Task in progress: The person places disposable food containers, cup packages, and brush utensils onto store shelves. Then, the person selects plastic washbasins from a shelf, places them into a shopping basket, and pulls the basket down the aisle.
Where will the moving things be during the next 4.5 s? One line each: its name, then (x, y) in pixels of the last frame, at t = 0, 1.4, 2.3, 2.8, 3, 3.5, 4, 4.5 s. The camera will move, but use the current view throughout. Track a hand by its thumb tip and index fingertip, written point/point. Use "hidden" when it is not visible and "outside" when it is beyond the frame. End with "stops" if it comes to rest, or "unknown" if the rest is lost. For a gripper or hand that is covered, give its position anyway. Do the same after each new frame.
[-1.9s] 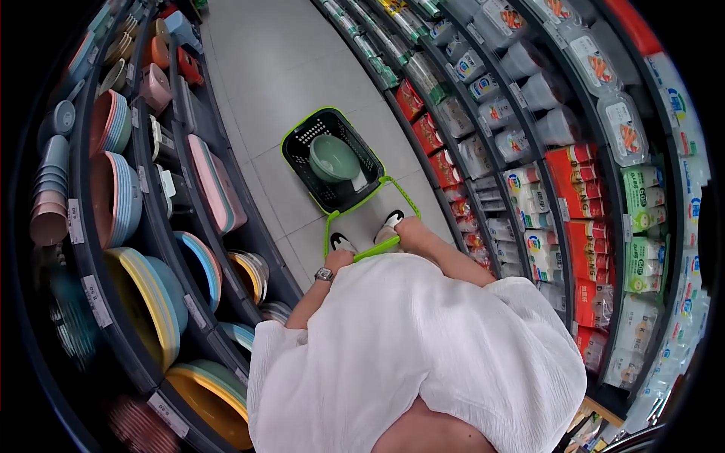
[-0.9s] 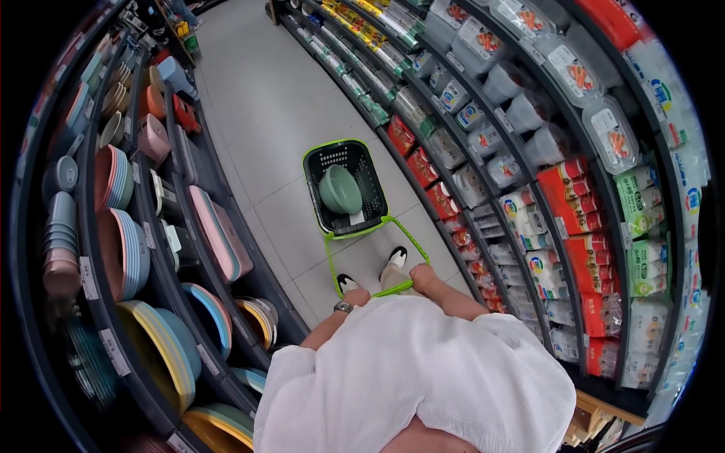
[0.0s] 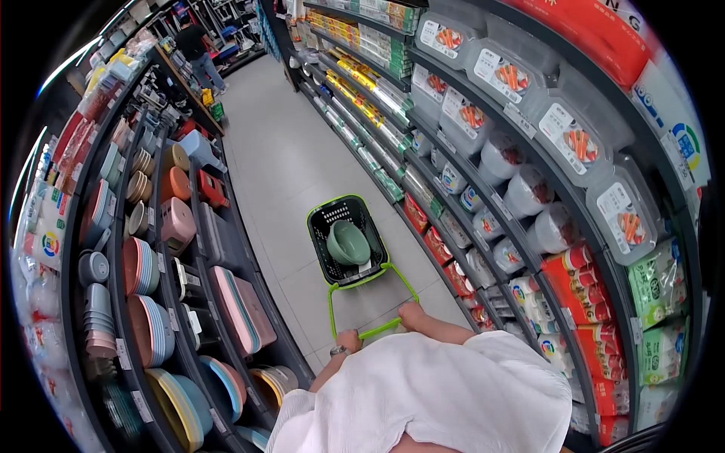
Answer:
black shopping basket with green handle: (347, 241) (305, 169) (291, 129) (292, 115) (291, 113) (273, 104) (260, 99) (258, 92)
white pack of brush utensils: (365, 265) (318, 185) (300, 141) (301, 126) (299, 123) (277, 115) (259, 109) (256, 101)
left hand: (360, 339)/(354, 339) (315, 248)/(311, 245) (283, 190)/(281, 186) (284, 173)/(282, 170) (282, 170)/(280, 168) (257, 150)/(258, 149) (240, 130)/(240, 126) (238, 114)/(240, 108)
right hand: (406, 319)/(405, 317) (359, 225)/(358, 224) (326, 170)/(326, 169) (324, 156)/(325, 155) (321, 154)/(322, 154) (294, 134)/(295, 134) (273, 125)/(276, 125) (267, 110)/(271, 110)

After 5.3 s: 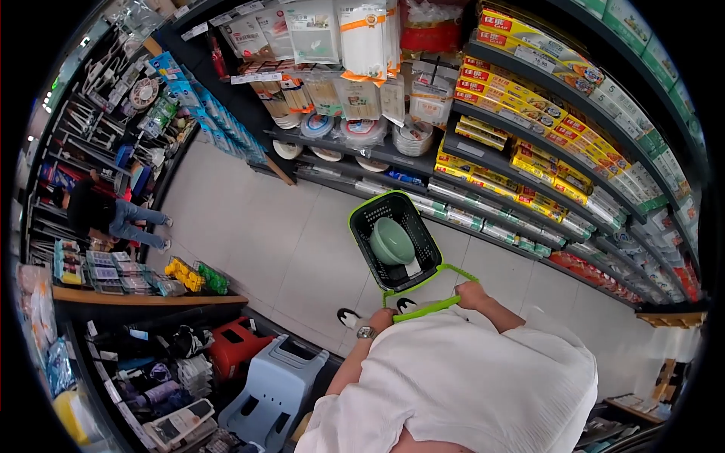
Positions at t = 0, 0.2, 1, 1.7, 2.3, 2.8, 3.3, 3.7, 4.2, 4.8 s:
black shopping basket with green handle: (395, 242) (383, 240) (347, 254) (385, 278) (422, 293) (420, 295) (408, 286) (409, 281) (413, 282) (427, 286)
white pack of brush utensils: (412, 266) (397, 266) (340, 282) (388, 308) (408, 319) (407, 318) (390, 310) (393, 307) (397, 308) (410, 313)
left hand: (396, 322)/(397, 317) (379, 320)/(382, 317) (288, 284)/(294, 282) (333, 324)/(334, 320) (343, 313)/(346, 315) (341, 314)/(347, 307) (330, 315)/(330, 303) (335, 319)/(336, 305) (341, 328)/(342, 315) (344, 327)/(341, 317)
right hand: (459, 300)/(461, 297) (444, 305)/(448, 303) (342, 323)/(351, 319) (391, 357)/(395, 355) (383, 368)/(387, 368) (372, 348)/(380, 349) (356, 342)/(360, 340) (363, 347)/(364, 343) (369, 349)/(370, 344) (373, 348)/(373, 345)

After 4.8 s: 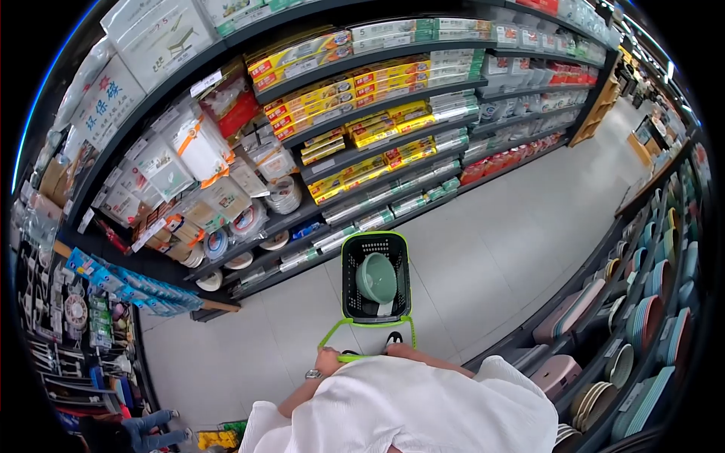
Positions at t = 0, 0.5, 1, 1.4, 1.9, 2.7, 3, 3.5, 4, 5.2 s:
black shopping basket with green handle: (376, 279) (378, 271) (380, 264) (375, 264) (349, 266) (313, 286) (312, 288) (317, 283) (329, 279) (364, 249)
white pack of brush utensils: (385, 308) (392, 299) (390, 291) (384, 290) (354, 293) (310, 313) (309, 314) (314, 310) (327, 303) (368, 272)
left hand: (348, 361)/(339, 357) (345, 358)/(346, 357) (357, 356)/(356, 350) (352, 358)/(350, 350) (322, 345)/(327, 342) (293, 342)/(299, 337) (285, 339)/(291, 334) (292, 339)/(295, 334) (294, 341)/(299, 332) (310, 326)/(314, 324)
right hand: (386, 358)/(385, 356) (391, 356)/(389, 354) (401, 355)/(404, 351) (392, 359)/(397, 353) (386, 355)/(393, 349) (352, 360)/(356, 357) (358, 359)/(363, 358) (353, 360)/(358, 359) (359, 360)/(361, 358) (373, 346)/(375, 344)

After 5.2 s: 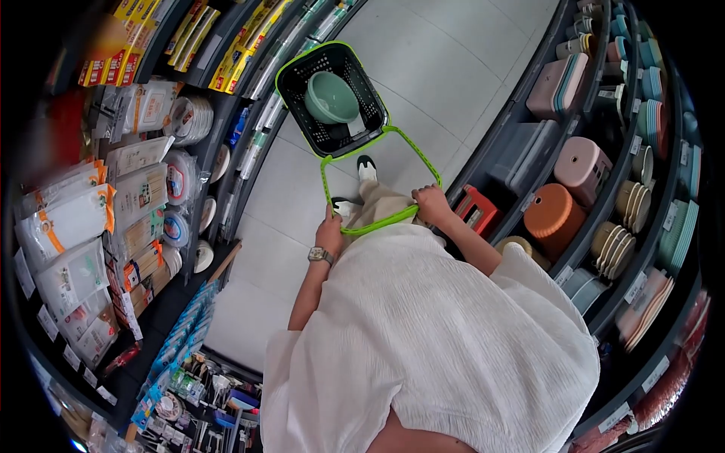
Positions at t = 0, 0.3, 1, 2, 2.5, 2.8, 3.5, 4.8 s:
black shopping basket with green handle: (333, 102) (333, 100) (328, 114) (317, 185) (309, 226) (299, 237) (280, 244) (304, 201)
white pack of brush utensils: (356, 126) (356, 126) (353, 134) (335, 191) (320, 223) (311, 232) (295, 236) (309, 214)
left hand: (338, 228)/(340, 222) (335, 223)/(337, 220) (322, 233)/(322, 228) (278, 289)/(278, 284) (269, 325)/(269, 323) (258, 324)/(258, 321) (236, 326)/(232, 320) (281, 274)/(278, 271)
right hand: (419, 205)/(418, 202) (418, 202)/(416, 197) (403, 216)/(402, 211) (344, 296)/(343, 294) (301, 328)/(303, 325) (281, 340)/(287, 332) (248, 334)/(258, 329) (324, 275)/(323, 277)

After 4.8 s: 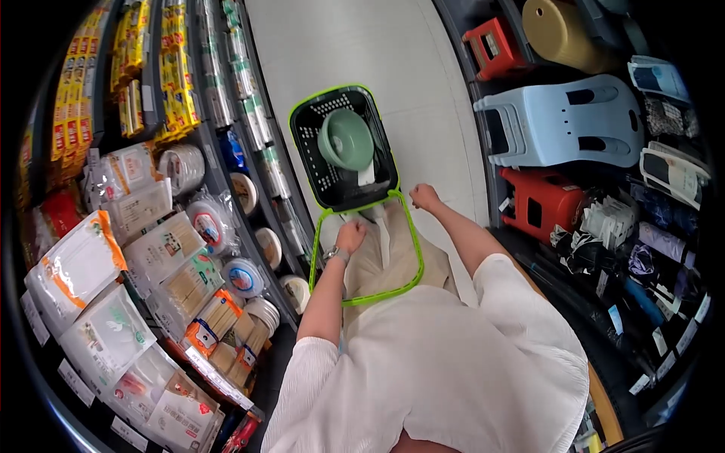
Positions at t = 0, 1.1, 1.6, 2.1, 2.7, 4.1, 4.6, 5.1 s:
white pack of brush utensils: (366, 173) (366, 173) (365, 174) (363, 172) (354, 185) (221, 356) (216, 381) (214, 381)
left hand: (363, 224)/(360, 226) (344, 189)/(345, 186) (352, 185)/(353, 181) (358, 182)/(355, 178) (344, 198)/(345, 196) (226, 399)/(220, 390) (249, 403)/(246, 403) (254, 407)/(247, 400)
right hand: (411, 192)/(414, 197) (369, 174)/(373, 177) (367, 174)/(372, 173) (369, 175)/(372, 175) (363, 188)/(364, 189) (233, 378)/(226, 362) (201, 419)/(197, 400) (201, 412)/(194, 396)

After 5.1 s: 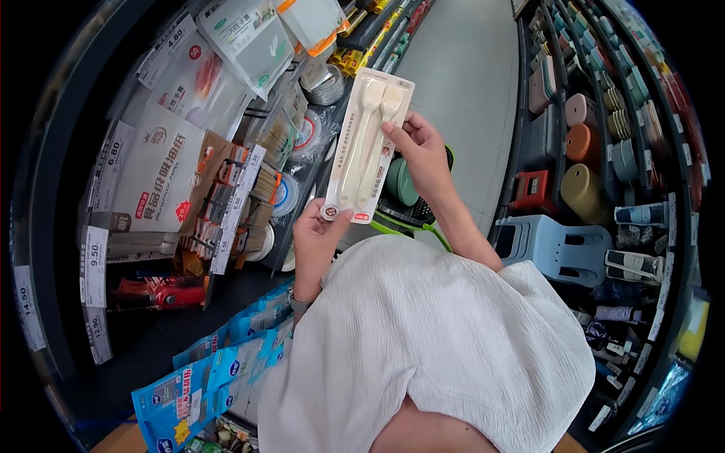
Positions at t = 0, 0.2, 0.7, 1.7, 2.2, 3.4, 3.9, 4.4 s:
white pack of brush utensils: (368, 146) (350, 146) (323, 166) (267, 235) (177, 245) (169, 245) (156, 240) (146, 243)
left hand: (349, 211)/(342, 203) (312, 203)/(301, 197) (252, 214)/(240, 190) (224, 243)/(217, 235) (124, 278)/(122, 274) (99, 268)/(93, 267) (135, 264)/(121, 273) (331, 239)/(325, 235)
right hand: (386, 125)/(384, 118) (383, 132)/(378, 126) (373, 157)/(365, 156) (237, 223)/(231, 214) (125, 254)/(124, 241) (124, 251)/(118, 229) (156, 256)/(132, 225) (380, 210)/(383, 205)

